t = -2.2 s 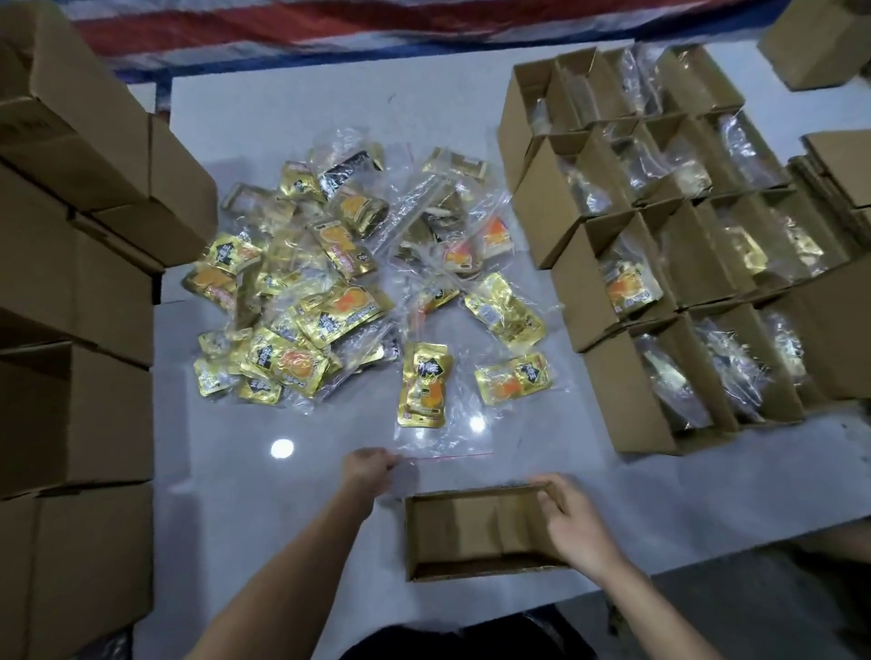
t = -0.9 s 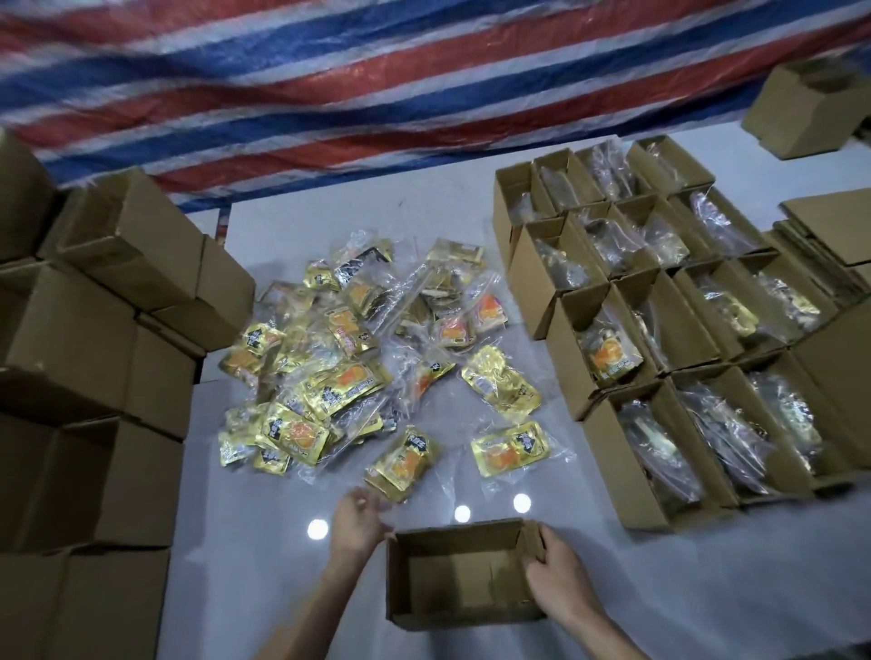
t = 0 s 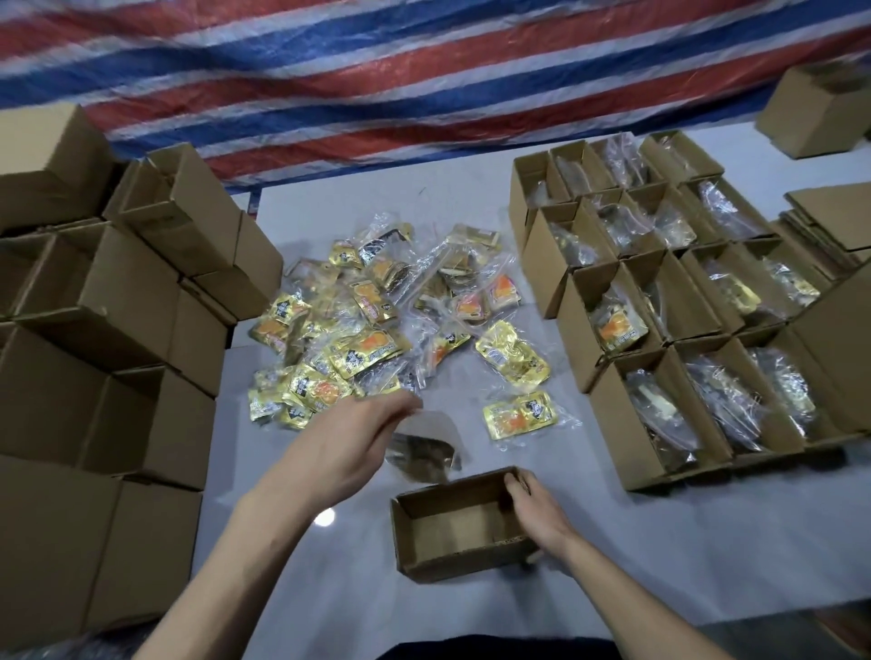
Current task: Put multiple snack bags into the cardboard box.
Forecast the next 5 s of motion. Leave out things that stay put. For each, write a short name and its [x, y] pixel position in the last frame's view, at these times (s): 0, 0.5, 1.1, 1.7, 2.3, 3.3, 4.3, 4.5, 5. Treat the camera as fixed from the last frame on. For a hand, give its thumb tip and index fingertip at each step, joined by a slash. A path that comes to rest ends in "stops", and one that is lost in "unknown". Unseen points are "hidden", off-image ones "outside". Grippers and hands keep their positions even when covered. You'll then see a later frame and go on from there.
small open cardboard box: [463, 524] [466, 541] [471, 545] [464, 526] [464, 523] [475, 499] [472, 493] [474, 492] [476, 501]
clear bag of gold snack packets: [425, 446] [477, 497] [482, 522] [473, 520] [482, 513] [474, 506] stops
clear bag of gold snack packets: [521, 414] [521, 414] [521, 414] [521, 414] [521, 414] [501, 421] [424, 444] [408, 432] [393, 437]
left hand: [402, 409]/[418, 409] [463, 457]/[499, 446] [480, 484]/[497, 474] [467, 523]/[467, 523] [471, 478]/[474, 487] [463, 405]/[467, 405] [443, 425]/[440, 417] [447, 410]/[425, 399] [416, 419]/[402, 398]
right hand: [509, 469]/[507, 462] [508, 484]/[503, 486] [527, 536]/[499, 497] [513, 503]/[505, 487] [505, 490]/[502, 481] [511, 470]/[517, 471] [508, 466]/[506, 453] [510, 464]/[508, 448] [517, 473]/[513, 467]

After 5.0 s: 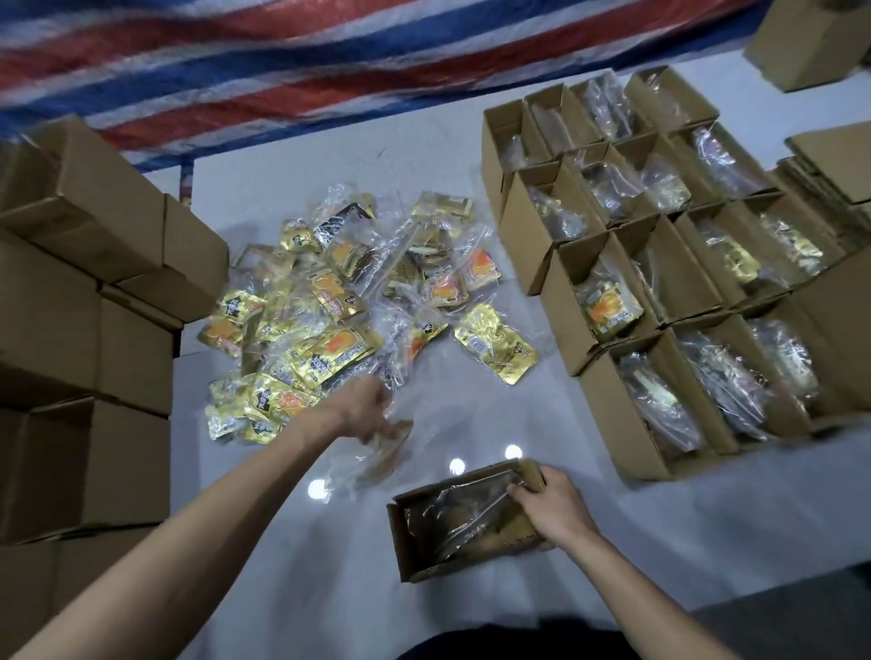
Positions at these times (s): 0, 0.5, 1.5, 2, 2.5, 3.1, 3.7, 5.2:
small open cardboard box: [468, 518] [469, 523] [477, 543] [474, 537] [475, 533] [471, 529] [469, 534] [609, 415]
clear bag of gold snack packets: [370, 460] [382, 453] [485, 544] [469, 523] [488, 521] [499, 526] [473, 520] outside
left hand: [394, 435]/[376, 416] [397, 416]/[371, 428] [516, 548]/[488, 551] [469, 493]/[467, 494] [477, 527]/[465, 537] [486, 538]/[475, 526] [494, 543]/[490, 538] [560, 430]/[586, 412]
right hand: [510, 482]/[506, 478] [510, 490]/[504, 484] [516, 499]/[515, 503] [513, 491]/[507, 487] [513, 497]/[507, 497] [503, 509]/[506, 488] [507, 535]/[508, 497] [677, 443]/[669, 415]

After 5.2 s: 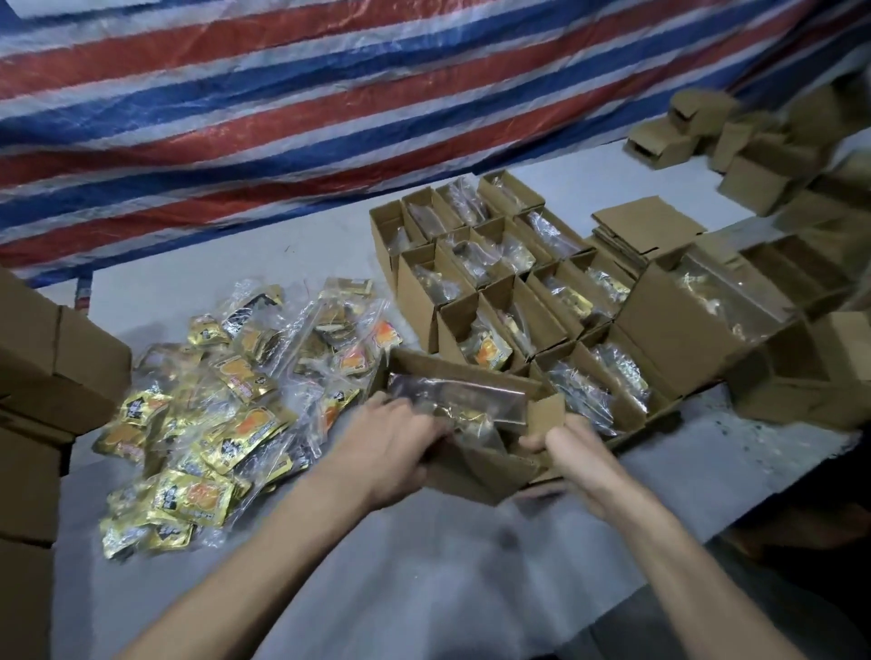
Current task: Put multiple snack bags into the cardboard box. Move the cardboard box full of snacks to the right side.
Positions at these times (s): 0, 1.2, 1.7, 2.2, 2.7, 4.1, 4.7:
small open cardboard box: [470, 429] [622, 363] [621, 360] [612, 355] [623, 356] [631, 355] [644, 359]
left hand: [428, 446]/[449, 428] [625, 317]/[629, 300] [631, 320]/[636, 293] [630, 313]/[635, 300] [620, 318]/[637, 294] [617, 317]/[640, 291] [477, 336]/[465, 337]
right hand: [526, 442]/[517, 421] [692, 377]/[692, 371] [688, 353]/[687, 371] [709, 379]/[709, 373] [697, 360]/[696, 373] [708, 337]/[700, 388] [482, 363]/[480, 381]

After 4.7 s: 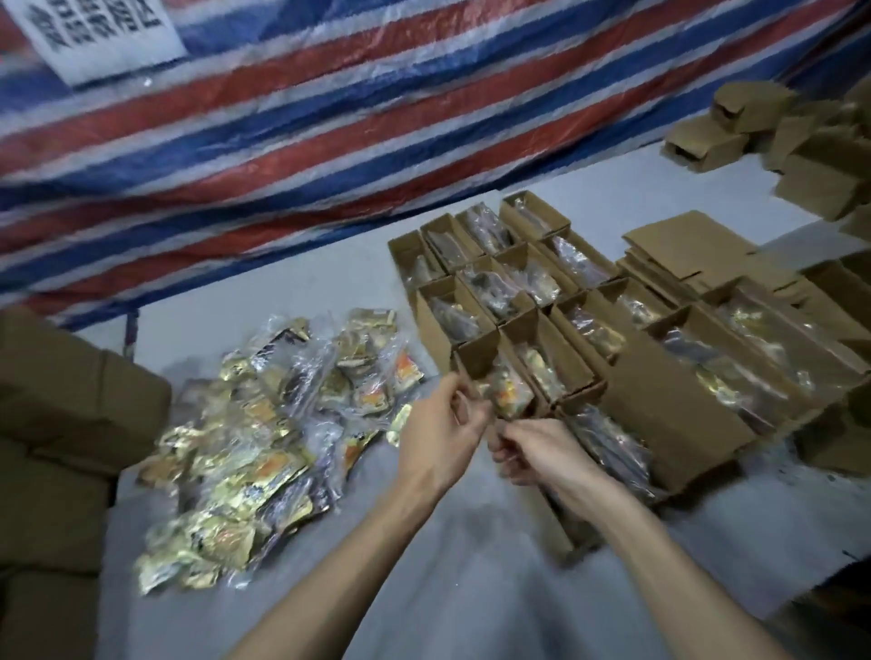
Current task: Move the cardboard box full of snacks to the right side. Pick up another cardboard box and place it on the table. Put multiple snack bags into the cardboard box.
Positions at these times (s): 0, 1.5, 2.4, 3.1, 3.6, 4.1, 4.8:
small open cardboard box: hidden outside [293, 643] [302, 640] outside outside outside
clear bag of gold snack packets: [259, 479] [259, 479] [259, 479] [266, 470] [281, 484] [271, 561] [267, 597]
left hand: [488, 403]/[475, 405] outside [183, 653]/outside [289, 510]/[265, 466] [270, 533]/[260, 496] [275, 563]/[249, 534] [262, 556]/[262, 571]
right hand: [497, 425]/[493, 447] [202, 516]/[209, 553] [349, 599]/[344, 612] [369, 620]/[348, 611] [372, 632]/[357, 626] [372, 644]/[364, 632] [356, 635]/[351, 629]

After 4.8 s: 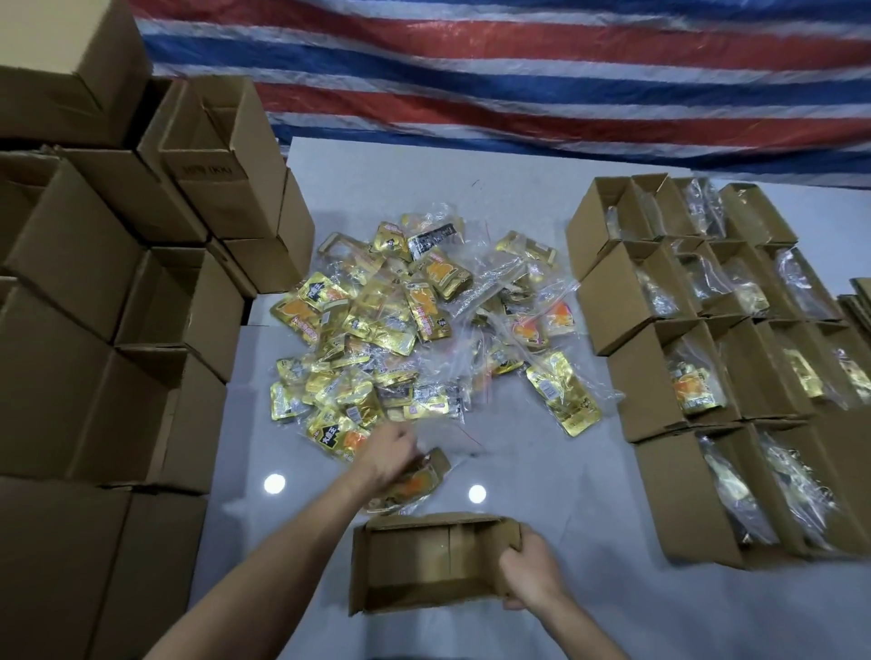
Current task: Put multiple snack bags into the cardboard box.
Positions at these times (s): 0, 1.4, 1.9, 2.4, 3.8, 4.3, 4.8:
small open cardboard box: [435, 562] [433, 592] [426, 577] [425, 565] [417, 566] stops
clear bag of gold snack packets: [411, 476] [446, 584] [445, 580] [450, 574] [443, 555] [444, 566] [416, 582]
left hand: [412, 437]/[414, 452] [368, 509]/[399, 536] [425, 555]/[417, 572] [417, 574]/[415, 578] [448, 597]/[433, 549] [420, 572]/[455, 574] [396, 476]/[399, 472]
right hand: [503, 548]/[491, 539] [480, 537]/[471, 560] [478, 549]/[475, 564] [475, 537]/[474, 553] [471, 548]/[470, 553] stops

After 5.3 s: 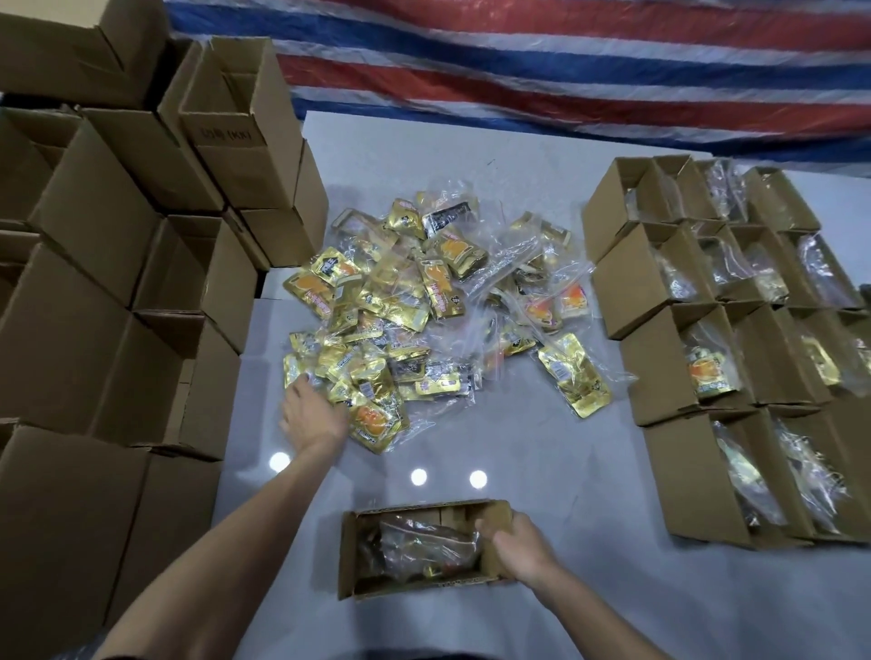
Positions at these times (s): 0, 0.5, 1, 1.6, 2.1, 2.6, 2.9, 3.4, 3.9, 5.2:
clear bag of gold snack packets: [370, 419] [381, 470] [383, 471] [371, 490] [330, 521] [413, 525] [437, 586] [445, 616] [452, 597] [450, 576]
left hand: [341, 410]/[305, 385] [338, 467]/[332, 470] [438, 427]/[422, 397] [389, 455]/[382, 454] [370, 471]/[355, 480] [430, 450]/[392, 474] [461, 485]/[418, 502] [470, 546]/[455, 540] [455, 531]/[471, 527] [430, 547]/[420, 563]
right hand: [481, 521]/[483, 531] [478, 523]/[474, 523] [476, 526]/[467, 518] [480, 527]/[475, 529] [481, 540]/[476, 544] [473, 539]/[475, 553] [482, 531]/[475, 553] [487, 525]/[478, 544] [482, 532]/[469, 543] [483, 532]/[478, 540]

